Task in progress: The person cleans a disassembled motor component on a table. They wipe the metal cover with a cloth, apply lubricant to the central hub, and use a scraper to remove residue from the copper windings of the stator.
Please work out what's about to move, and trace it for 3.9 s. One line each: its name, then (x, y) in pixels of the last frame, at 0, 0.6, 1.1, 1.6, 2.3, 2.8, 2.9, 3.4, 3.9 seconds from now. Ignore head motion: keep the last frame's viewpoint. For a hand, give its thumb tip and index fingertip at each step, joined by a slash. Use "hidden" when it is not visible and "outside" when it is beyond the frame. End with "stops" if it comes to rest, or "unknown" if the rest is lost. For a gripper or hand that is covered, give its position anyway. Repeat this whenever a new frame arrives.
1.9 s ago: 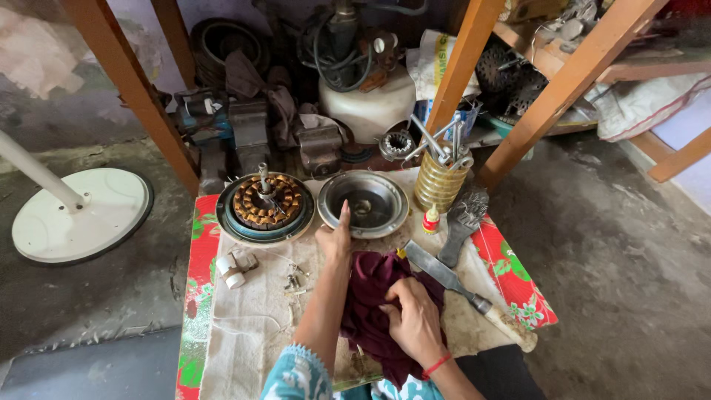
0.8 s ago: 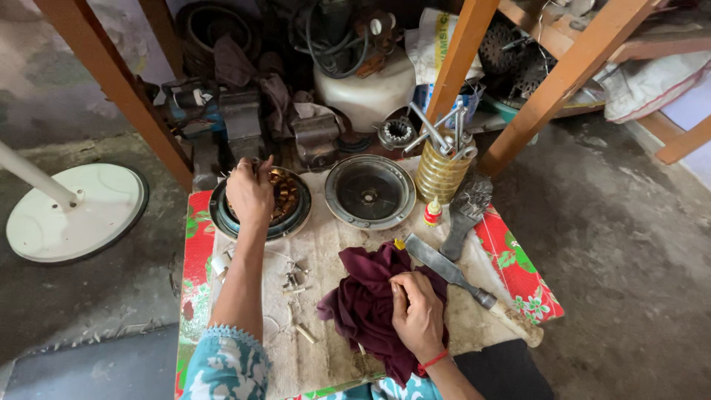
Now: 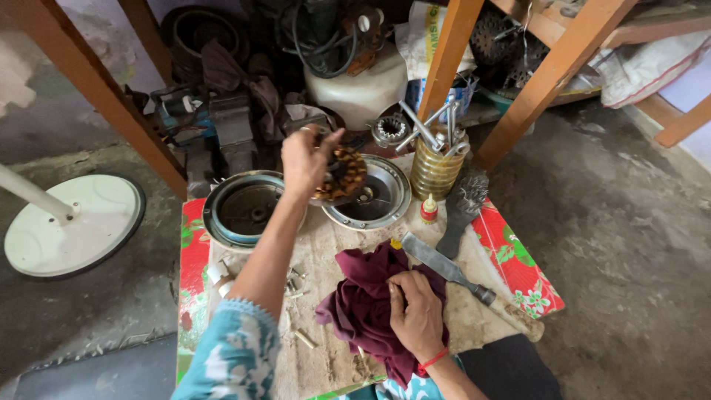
copper-wound stator with shaft: (338, 174) (371, 187) (371, 187) (374, 190) (373, 192) (367, 193) stops
left hand: (341, 131)/(320, 143) (384, 156)/(366, 160) (384, 156)/(367, 156) (385, 157)/(370, 158) (382, 163)/(366, 165) (300, 231)/(285, 231) (305, 252)/(290, 251) (264, 226)/(271, 236) (290, 212)/(284, 209)

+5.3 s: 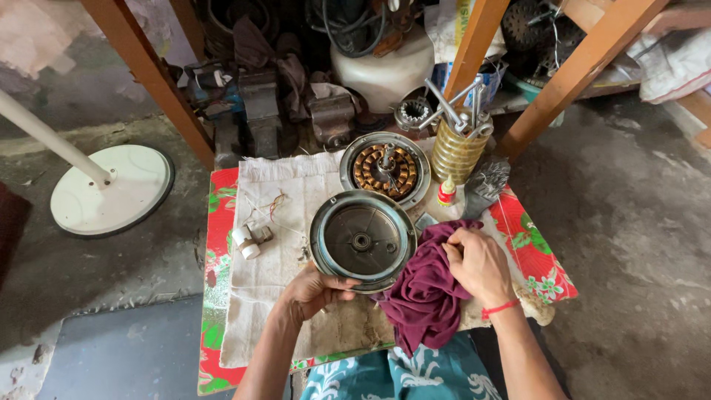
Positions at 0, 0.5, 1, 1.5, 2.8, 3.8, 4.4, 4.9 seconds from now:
small metal washer: (390, 247) (390, 247) (390, 247) (377, 246) (384, 132) (385, 137) hidden hidden
left hand: (349, 281)/(354, 267) (344, 279)/(347, 273) (337, 293)/(318, 298) (376, 253)/(384, 235) (385, 130)/(380, 126) (372, 135)/(369, 130) (371, 172)/(369, 164) (315, 191)/(308, 196)
right hand: (448, 243)/(454, 240) (401, 219)/(403, 208) (400, 218)/(405, 221) (401, 210)/(407, 220) stops

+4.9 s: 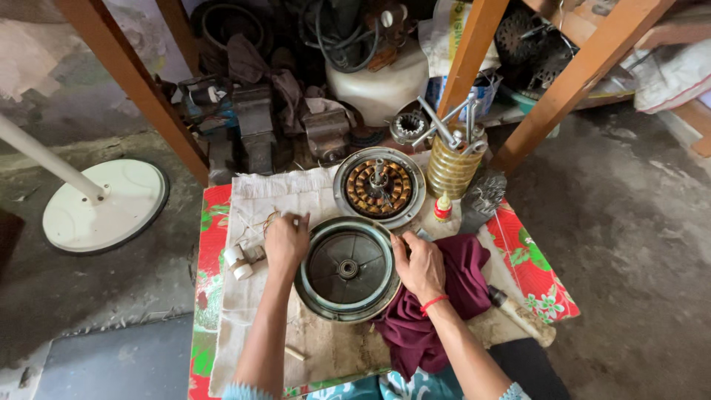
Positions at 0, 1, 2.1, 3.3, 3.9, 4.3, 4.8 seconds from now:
motor cover with teal inner ring: (348, 269) (359, 256) (353, 252) stops
left hand: (308, 215)/(301, 219) (315, 242)/(324, 233) (299, 239)/(317, 239) stops
right hand: (393, 235)/(403, 247) (416, 239)/(416, 246) (344, 279)/(349, 243) (340, 284)/(341, 253) (342, 278)/(343, 244) (340, 283)/(343, 248) (387, 280)/(396, 260)

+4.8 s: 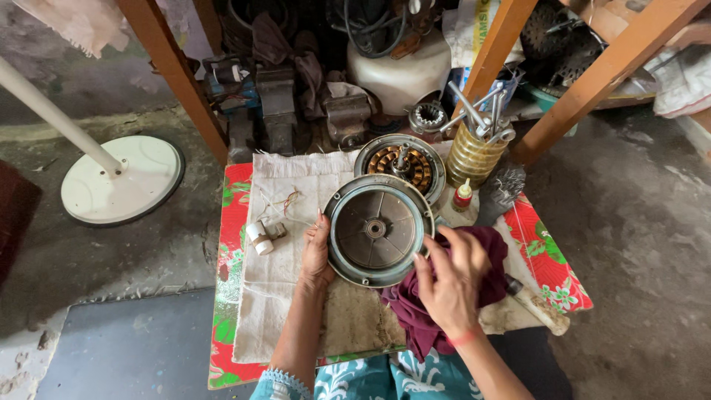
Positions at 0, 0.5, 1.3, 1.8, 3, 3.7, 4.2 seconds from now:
small red and yellow oil bottle: (462, 196) (462, 196) (422, 221) (405, 220) (389, 229) (399, 221) (395, 215)
right hand: (416, 259)/(424, 241) (464, 224)/(491, 219) (426, 231)/(429, 204) (417, 228)/(406, 207) (405, 236)/(391, 216) (413, 229)/(401, 209) (413, 223)/(398, 204)

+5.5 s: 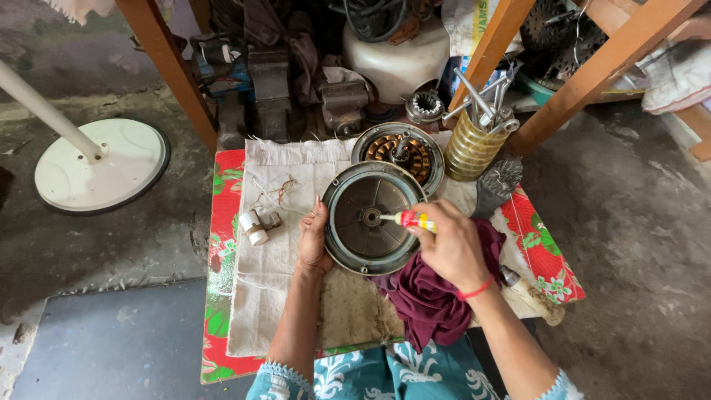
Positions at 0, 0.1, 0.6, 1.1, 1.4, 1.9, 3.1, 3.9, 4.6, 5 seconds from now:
small red and yellow oil bottle: (412, 219) (438, 205) (483, 187) (455, 184) stops
right hand: (416, 225)/(416, 205) (437, 215)/(445, 200) (481, 194)/(494, 171) (453, 196)/(484, 167) (365, 264)/(360, 232) (372, 256)/(372, 228) (372, 247)/(367, 222) (373, 251)/(372, 228) (368, 249)/(364, 218) (370, 249)/(371, 227)

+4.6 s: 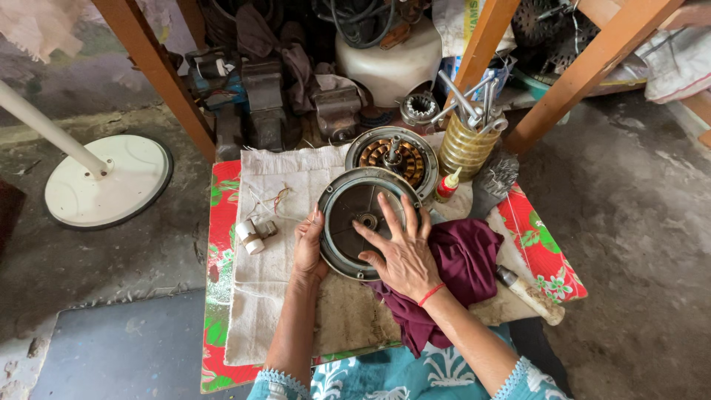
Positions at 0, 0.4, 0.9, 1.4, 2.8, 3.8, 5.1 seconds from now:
right hand: (359, 254)/(355, 224) (362, 254)/(364, 232) (363, 247)/(361, 223) (362, 251)/(361, 225) (365, 236)/(366, 210) (364, 247)/(360, 225) (368, 241)/(366, 214)

